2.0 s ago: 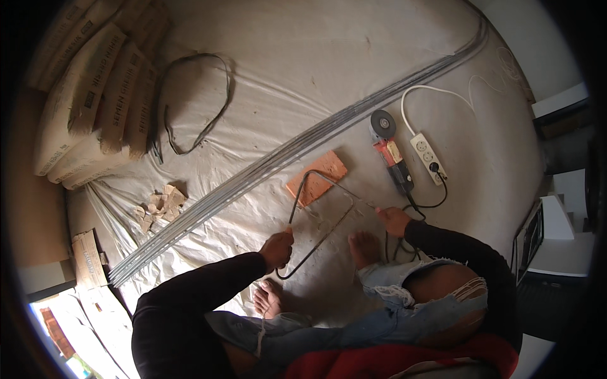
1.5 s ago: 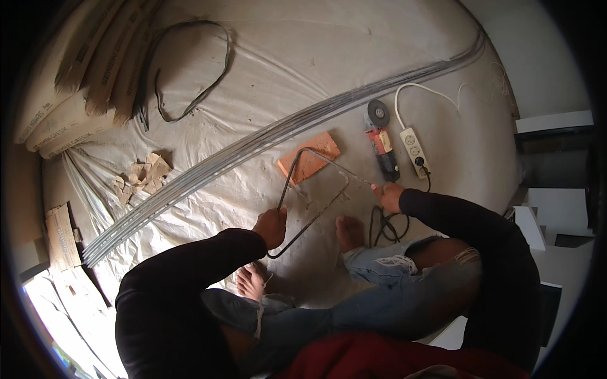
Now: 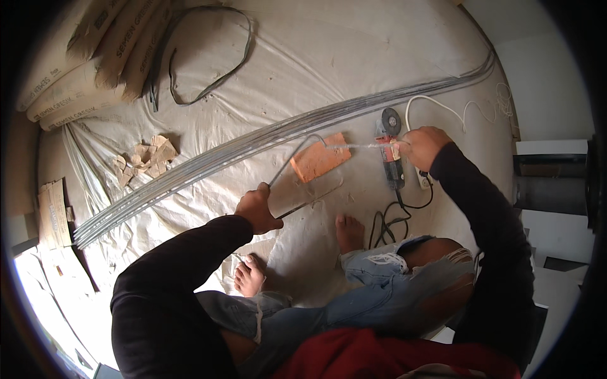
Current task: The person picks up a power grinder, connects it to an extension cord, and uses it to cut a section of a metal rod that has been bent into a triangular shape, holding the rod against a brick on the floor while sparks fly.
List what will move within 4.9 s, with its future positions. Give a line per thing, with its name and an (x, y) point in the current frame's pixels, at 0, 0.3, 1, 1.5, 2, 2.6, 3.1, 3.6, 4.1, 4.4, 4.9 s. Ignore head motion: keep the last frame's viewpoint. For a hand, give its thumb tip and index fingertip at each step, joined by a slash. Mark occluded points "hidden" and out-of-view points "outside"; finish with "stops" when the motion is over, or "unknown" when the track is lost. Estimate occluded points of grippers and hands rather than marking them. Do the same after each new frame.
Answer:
bent steel rod with hooked ends: (292, 180) (288, 146) (293, 138) (304, 121) (297, 118) (405, 146) (427, 170) (421, 122) (361, 139) (352, 107) (359, 92)
short straight metal rod: (372, 146) (424, 128) (430, 254) (414, 274) (412, 244) (457, 233) stops
left hand: (278, 220)/(264, 196) (280, 194)/(259, 177) (270, 156)/(266, 145) (276, 135)/(272, 132) (282, 161)/(264, 137) (354, 165)/(369, 161) (368, 158)/(347, 166) (318, 76)/(311, 108) (360, 124)/(343, 96) (368, 129)/(324, 77) (398, 109)/(339, 90)
right hand: (399, 143)/(411, 147) (430, 163)/(429, 175) (409, 264)/(403, 264) (394, 276)/(390, 277) (396, 256)/(396, 257) (432, 138)/(419, 144) (418, 157)/(424, 163) (409, 131)/(396, 150) (355, 140)/(350, 152) (334, 181)/(329, 134) (341, 139)/(337, 143)

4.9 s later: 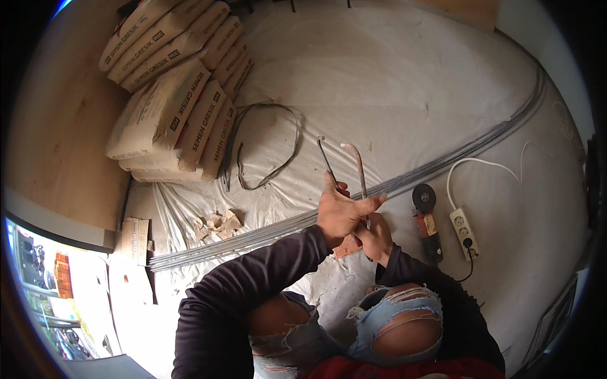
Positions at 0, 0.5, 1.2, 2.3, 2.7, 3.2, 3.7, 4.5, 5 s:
bent steel rod with hooked ends: (351, 188) (354, 189) (371, 195) (400, 198) (313, 200) (308, 187) stops
short straight metal rod: (483, 309) (483, 309) (483, 309) (483, 309) (470, 317) (462, 322) (465, 349) hidden hidden
left hand: (384, 197)/(348, 184) (376, 193)/(338, 176) (380, 235)/(345, 182) (392, 232)/(373, 203) (306, 223)/(288, 192) (290, 206)/(279, 176) (219, 322)/(228, 329) (220, 372)/(217, 350) unknown
right hand: (352, 224)/(351, 227) (352, 215)/(355, 223) (407, 229)/(367, 144) (419, 196)/(392, 157) (468, 263)/(466, 264) (454, 333)/(455, 339) (456, 359)/(451, 362) outside outside

